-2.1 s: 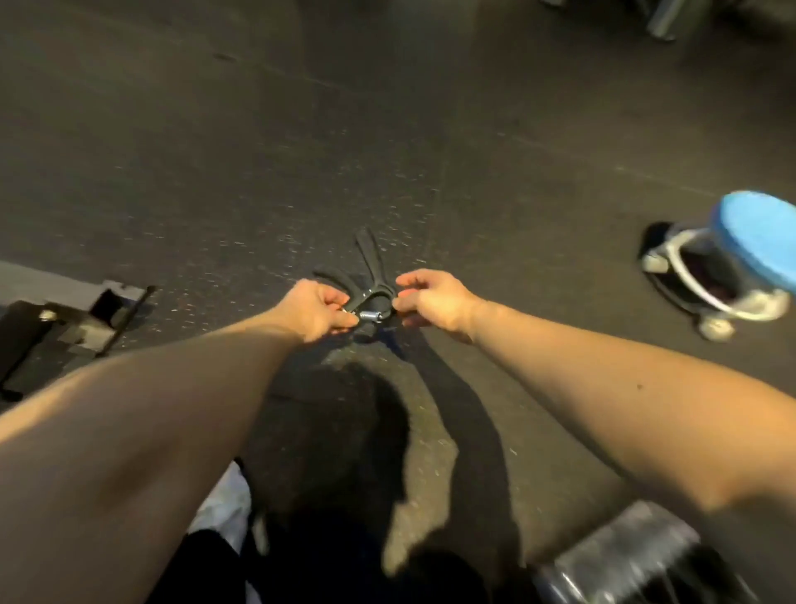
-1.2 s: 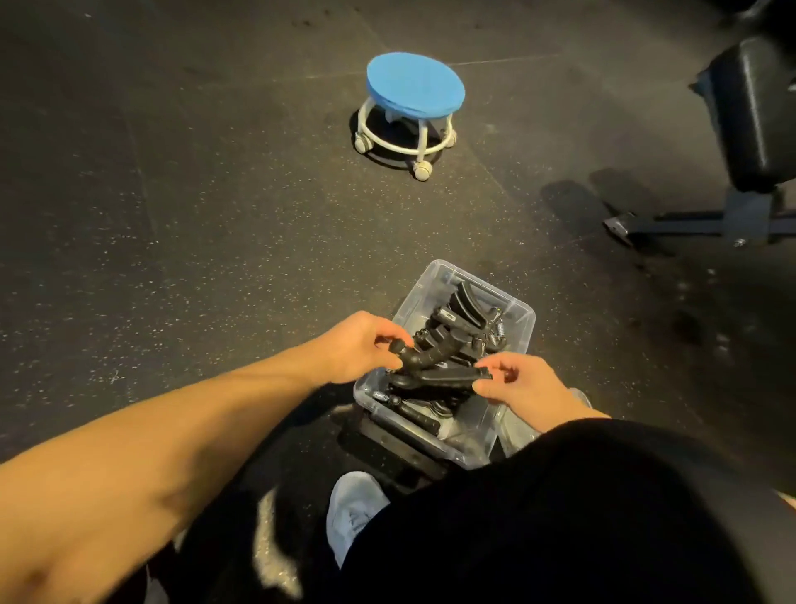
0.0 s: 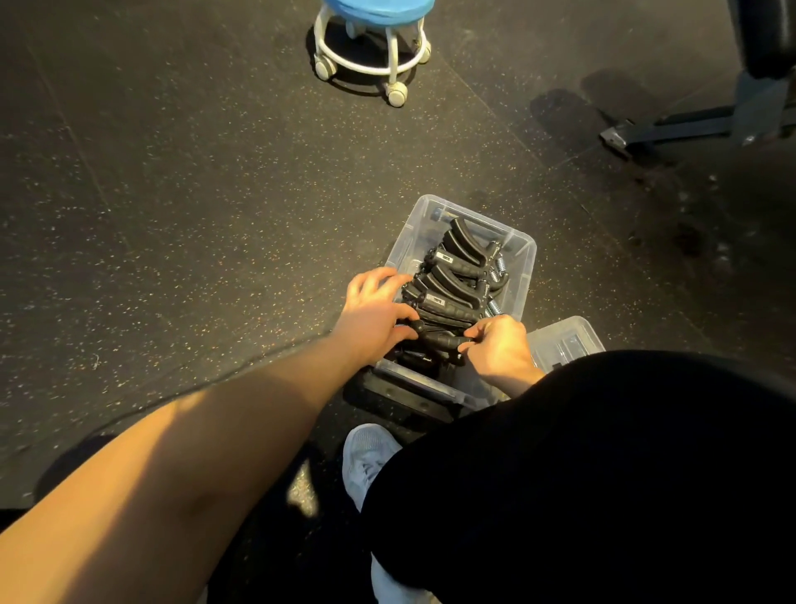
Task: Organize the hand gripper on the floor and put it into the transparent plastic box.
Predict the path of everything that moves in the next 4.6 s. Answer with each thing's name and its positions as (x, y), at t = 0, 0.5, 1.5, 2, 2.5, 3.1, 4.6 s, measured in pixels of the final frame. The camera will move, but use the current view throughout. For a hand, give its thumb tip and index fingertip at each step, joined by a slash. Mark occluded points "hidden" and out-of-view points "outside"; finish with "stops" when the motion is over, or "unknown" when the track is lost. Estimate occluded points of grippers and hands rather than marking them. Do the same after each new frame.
black hand gripper: (438, 338) (437, 337) (429, 253) (418, 250) (412, 251) (414, 257) (416, 266)
left hand: (417, 333)/(417, 320) (420, 333)/(412, 315) (424, 260)/(403, 271) (406, 272)/(399, 255) (410, 269)/(397, 250) (403, 272)/(395, 237) (402, 261)/(403, 261)
right hand: (466, 345)/(467, 336) (465, 337)/(465, 326) (436, 223)/(441, 241) (428, 228)/(426, 234) (420, 228)/(420, 229) (423, 225)/(426, 238) (423, 238)/(424, 237)

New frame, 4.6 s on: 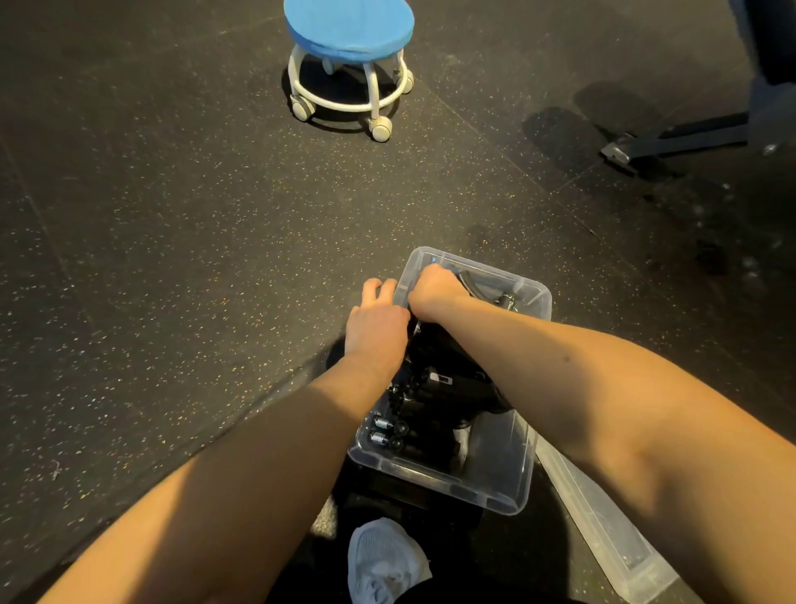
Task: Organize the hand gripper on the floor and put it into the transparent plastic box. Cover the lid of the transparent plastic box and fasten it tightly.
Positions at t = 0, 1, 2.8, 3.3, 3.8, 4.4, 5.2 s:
clear plastic lid with black handle: (603, 517) (603, 517) (645, 478) (636, 455) (670, 458) outside outside
left hand: (397, 329)/(399, 327) (409, 336)/(408, 326) (565, 452)/(529, 423) unknown
right hand: (420, 296)/(421, 293) (429, 300)/(425, 307) (662, 489)/(674, 472) (649, 514)/(685, 516) (652, 506)/(670, 507) (746, 426)/(734, 392) (778, 293)/(773, 260)

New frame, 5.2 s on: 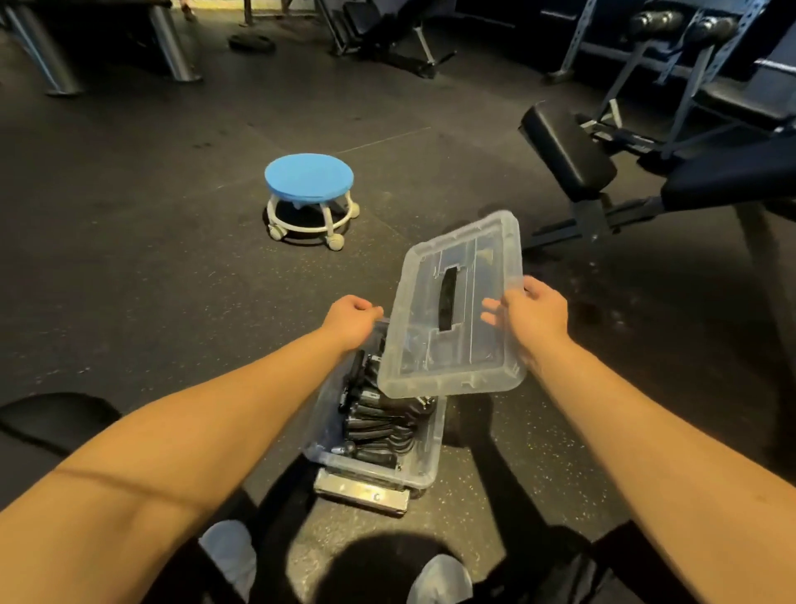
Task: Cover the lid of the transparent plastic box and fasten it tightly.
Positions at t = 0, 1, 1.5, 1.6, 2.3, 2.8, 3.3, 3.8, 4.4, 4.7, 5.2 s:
clear plastic lid with black handle: (451, 305) (385, 391) (389, 388) (386, 388) (386, 387) (403, 367) (569, 353) (539, 446) (526, 451) stops
left hand: (381, 310)/(375, 314) (335, 366)/(338, 375) (332, 366)/(333, 378) (331, 365)/(331, 378) (335, 363)/(334, 378) (353, 342)/(348, 364) (510, 355)/(503, 362) (502, 443)/(494, 441) (496, 402)/(495, 405) (406, 365)/(403, 366) (370, 401)/(372, 394)
right hand: (507, 298)/(502, 284) (440, 396)/(438, 397) (437, 400)/(441, 394) (435, 400)/(440, 394) (433, 401)/(438, 397) (462, 374)/(460, 386) (620, 351)/(631, 355) (589, 473)/(581, 468) (501, 390)/(499, 384) (448, 362)/(450, 361) (404, 412)/(412, 376)

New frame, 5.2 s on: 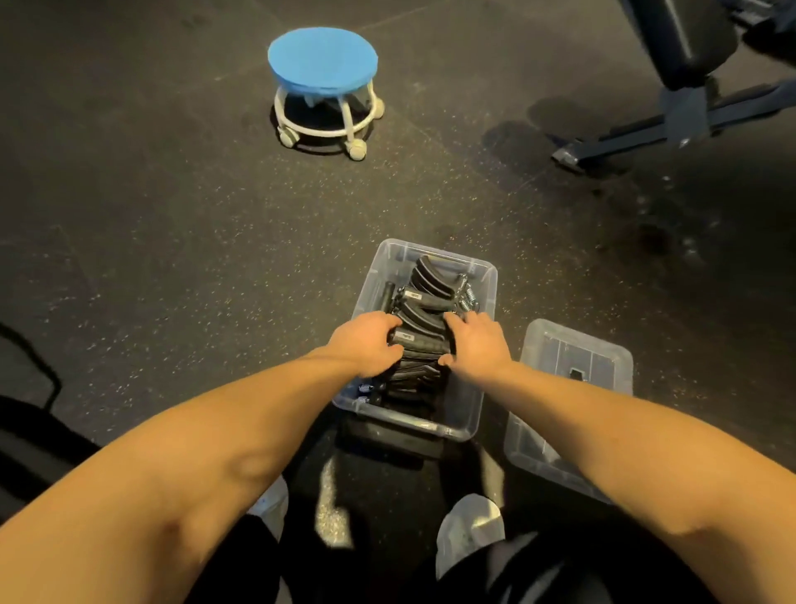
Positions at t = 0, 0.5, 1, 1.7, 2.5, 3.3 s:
black hand gripper: (423, 334) (430, 321) (407, 368) (410, 382) (423, 379) (425, 379)
left hand: (401, 347)/(403, 338) (404, 333)/(410, 320) (381, 373)/(377, 349) (389, 371)/(382, 371) (404, 387)/(403, 375) (410, 374)/(401, 367)
right hand: (438, 358)/(447, 317) (442, 351)/(468, 281) (433, 375)/(442, 381) (431, 382)/(435, 370) (450, 393)/(449, 390) (451, 381)/(450, 389)

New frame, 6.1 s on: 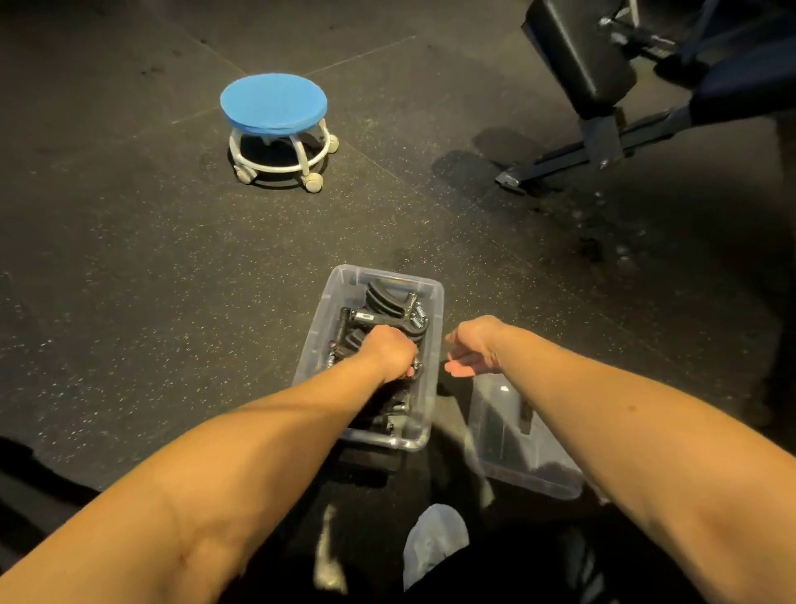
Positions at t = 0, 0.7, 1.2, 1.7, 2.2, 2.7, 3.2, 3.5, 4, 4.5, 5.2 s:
clear plastic lid with black handle: (522, 430) (527, 402) (524, 398) (506, 293) (359, 343) (361, 349) (367, 340) (366, 350) stops
left hand: (407, 350)/(407, 357) (486, 412)/(471, 404) (502, 403)/(467, 395) (449, 296)/(419, 281) (304, 349)/(297, 338) (311, 353)/(306, 349) (314, 320)/(311, 346) (312, 337)/(310, 352) (329, 300)/(317, 323) (363, 259)/(348, 285) (356, 264)/(355, 263)
right hand: (451, 346)/(445, 352) (544, 417)/(560, 423) (565, 419)/(573, 429) (559, 317)/(567, 316) (429, 363)/(431, 359) (421, 372)/(421, 374) (427, 350)/(433, 365) (426, 374)/(425, 371) (416, 310)/(433, 327) (409, 279)/(421, 290) (410, 283)/(418, 274)

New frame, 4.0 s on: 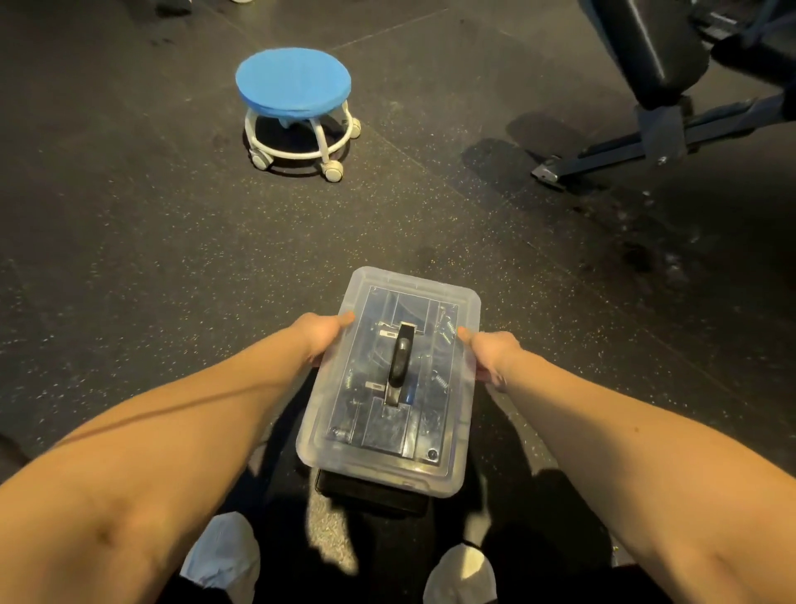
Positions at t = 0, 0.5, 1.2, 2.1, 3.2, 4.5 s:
clear plastic lid with black handle: (396, 374) (395, 375) (394, 377) (396, 396) (388, 383) (305, 354)
transparent plastic box: (394, 386) (394, 386) (394, 386) (394, 386) (391, 391) (316, 363)
left hand: (355, 314)/(340, 338) (394, 267)/(375, 292) (386, 271)/(384, 269) (335, 437)/(322, 463) (355, 451)/(349, 461) (203, 381)/(202, 408)
right hand: (453, 329)/(470, 347) (445, 290)/(457, 303) (446, 295)/(454, 284) (426, 465)/(407, 505) (409, 348)/(397, 318) (354, 279)/(368, 275)

